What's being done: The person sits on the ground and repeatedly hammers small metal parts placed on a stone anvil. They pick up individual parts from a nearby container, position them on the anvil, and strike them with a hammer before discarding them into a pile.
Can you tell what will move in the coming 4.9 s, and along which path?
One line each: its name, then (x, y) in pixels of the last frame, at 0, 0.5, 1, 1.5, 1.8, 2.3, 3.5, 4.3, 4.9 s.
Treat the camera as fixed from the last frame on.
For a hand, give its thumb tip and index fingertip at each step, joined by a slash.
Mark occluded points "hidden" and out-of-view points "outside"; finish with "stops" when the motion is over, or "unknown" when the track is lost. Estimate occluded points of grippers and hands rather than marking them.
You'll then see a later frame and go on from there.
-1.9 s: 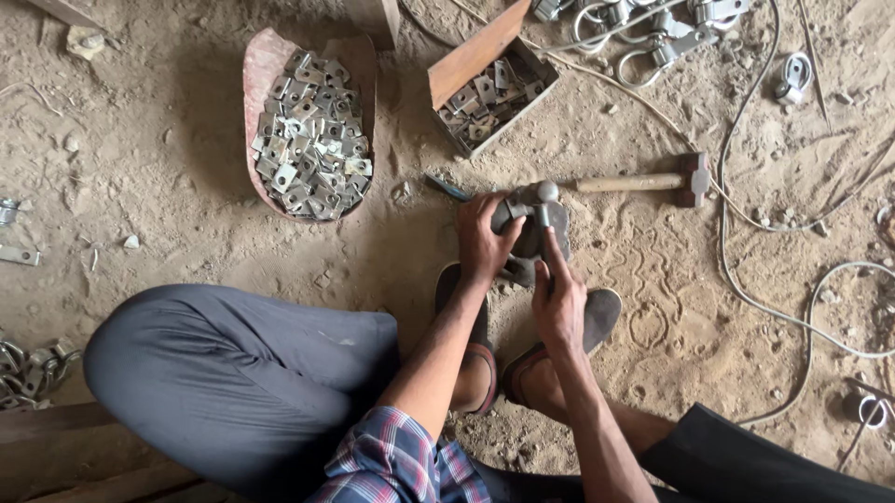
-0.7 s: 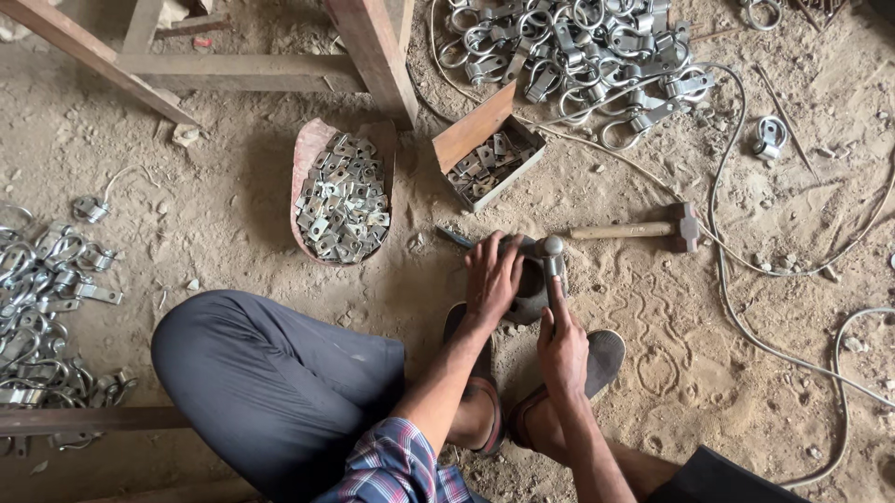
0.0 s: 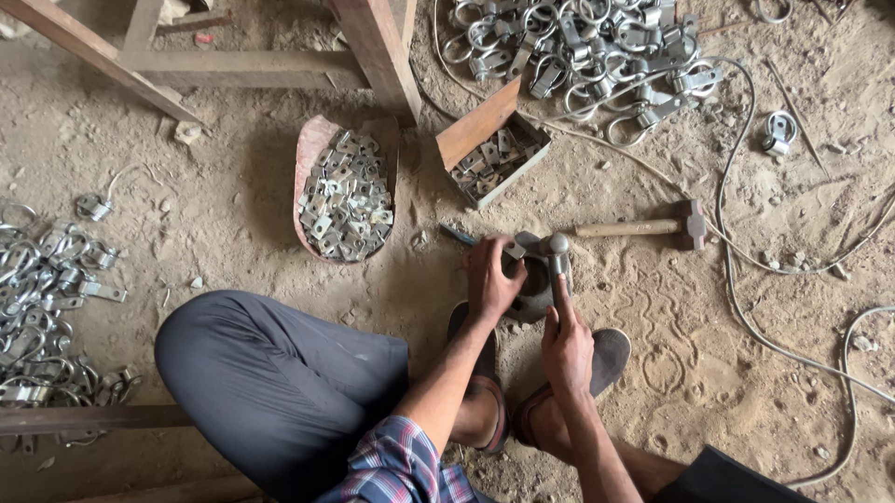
ball-peen hammer: (559, 265) (554, 262) (528, 261) (534, 259) (534, 261) (540, 264) (546, 262) (551, 266) (543, 260)
right hand: (551, 310)/(565, 274) (551, 304)/(560, 271) (534, 303)/(538, 269) (538, 304)/(543, 271) (540, 303)/(548, 271) (541, 307)/(549, 273) (545, 305)/(554, 271) (546, 310)/(557, 276) (542, 303)/(548, 270)

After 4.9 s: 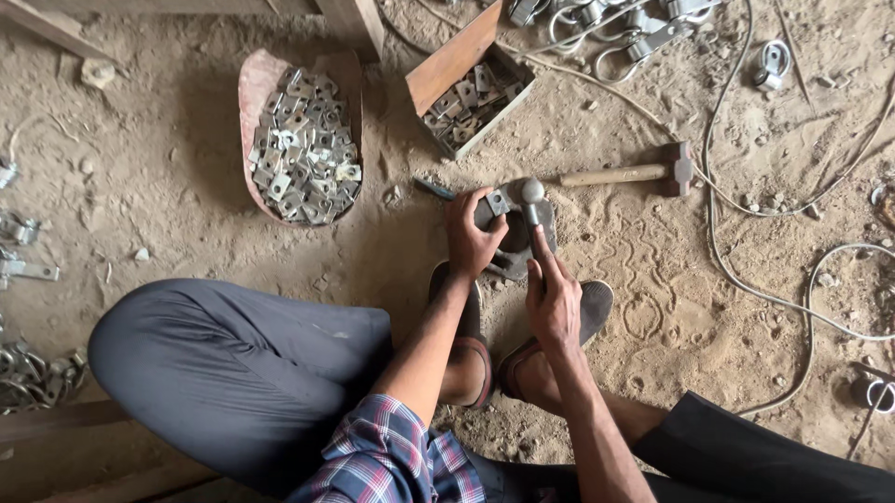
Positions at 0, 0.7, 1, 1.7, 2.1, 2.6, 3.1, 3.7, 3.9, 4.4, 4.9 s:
ball-peen hammer: (533, 215) (512, 217) (534, 220) stops

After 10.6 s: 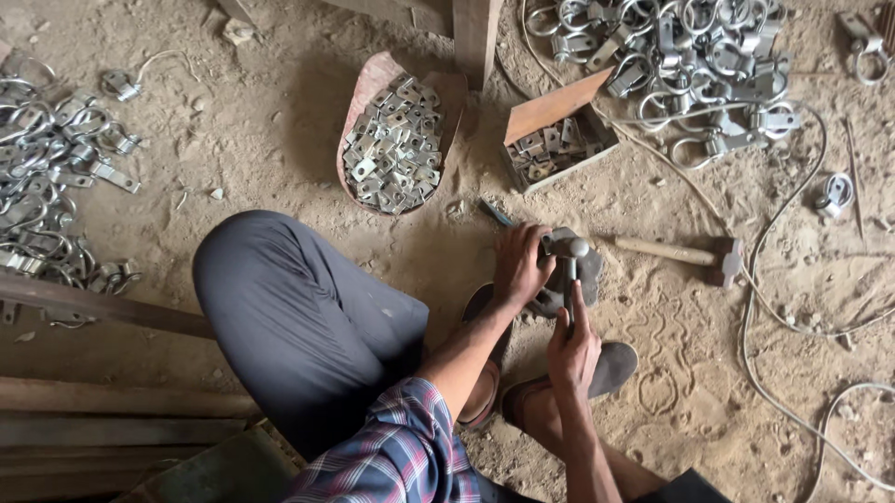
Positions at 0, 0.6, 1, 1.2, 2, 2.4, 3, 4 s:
ball-peen hammer: (573, 270) (574, 274) (578, 277) (584, 278) (583, 279) (582, 269) (586, 271) (593, 268)
small metal bracket with hole: (544, 247) (530, 189) hidden hidden hidden hidden hidden hidden
left hand: (553, 257)/(547, 229) (549, 197)/(533, 184) (472, 141)/(466, 108) (399, 155)/(367, 142) (392, 131)/(388, 127) (527, 207)/(529, 208) (547, 255)/(549, 247) (552, 254)/(545, 222)
right hand: (564, 309)/(579, 280) (565, 316)/(581, 285) (569, 321)/(587, 289) (572, 320)/(590, 288) (569, 321)/(590, 288) (568, 314)/(591, 280) (569, 312)/(595, 279) (575, 312)/(602, 279)

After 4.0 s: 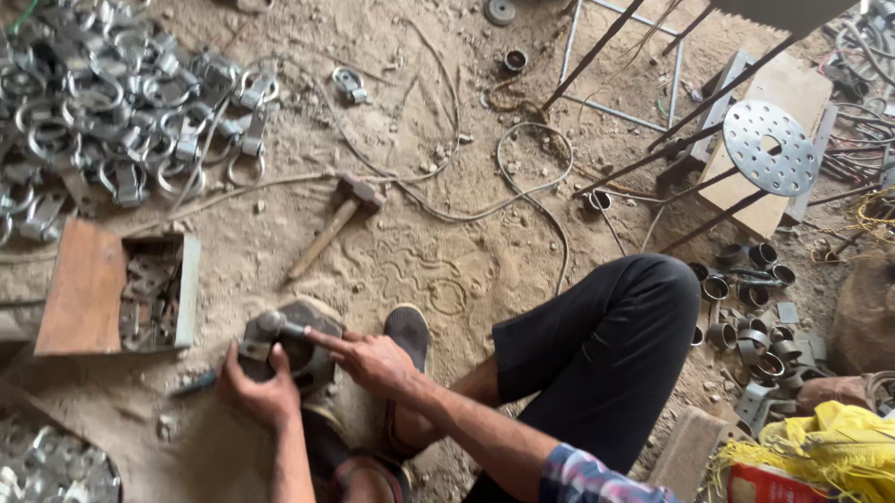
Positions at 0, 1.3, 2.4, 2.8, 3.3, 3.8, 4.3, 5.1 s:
ball-peen hammer: (295, 331) (284, 355) (305, 331) (297, 325) (286, 325) (285, 330) (263, 346) (297, 334)
small metal bracket with hole: (255, 351) (274, 358) (260, 352) (259, 352) (247, 353) (251, 350) (255, 349) (258, 354)
left hand: (278, 348)/(236, 345) (291, 357)/(255, 357) (281, 354)/(259, 338) (278, 340)/(263, 353) (261, 345)/(242, 352) (270, 350)/(228, 349) (270, 349)/(235, 348) (272, 363)/(237, 349)
right hand: (333, 363)/(309, 328) (321, 377)/(296, 353) (341, 362)/(318, 329) (336, 357)/(314, 323) (321, 355)/(299, 327) (317, 355)/(297, 330) (301, 368)/(274, 344) (330, 365)/(309, 336)

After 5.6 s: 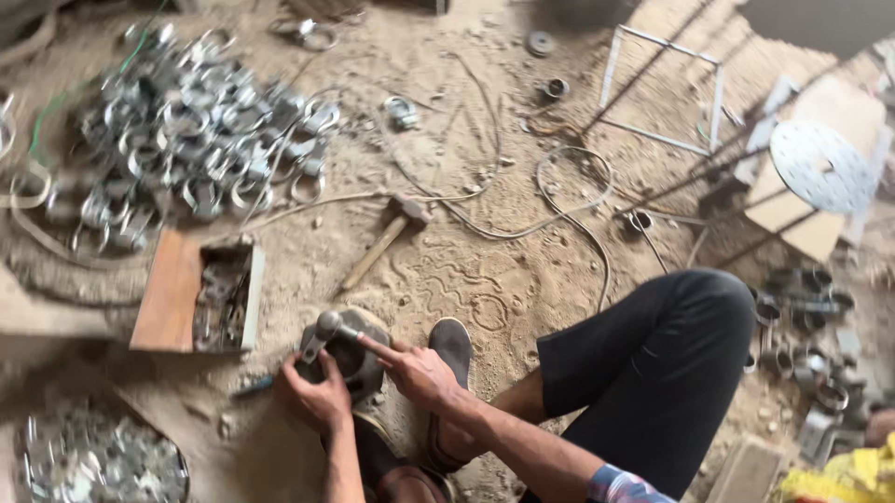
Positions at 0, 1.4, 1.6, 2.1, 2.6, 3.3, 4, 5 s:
left hand: (321, 351)/(300, 357) (318, 356)/(280, 352) (318, 354)/(272, 350) (302, 364)/(270, 357) (321, 357)/(299, 350) (315, 353)/(299, 355) (332, 353)/(309, 350) (312, 370)/(278, 356)

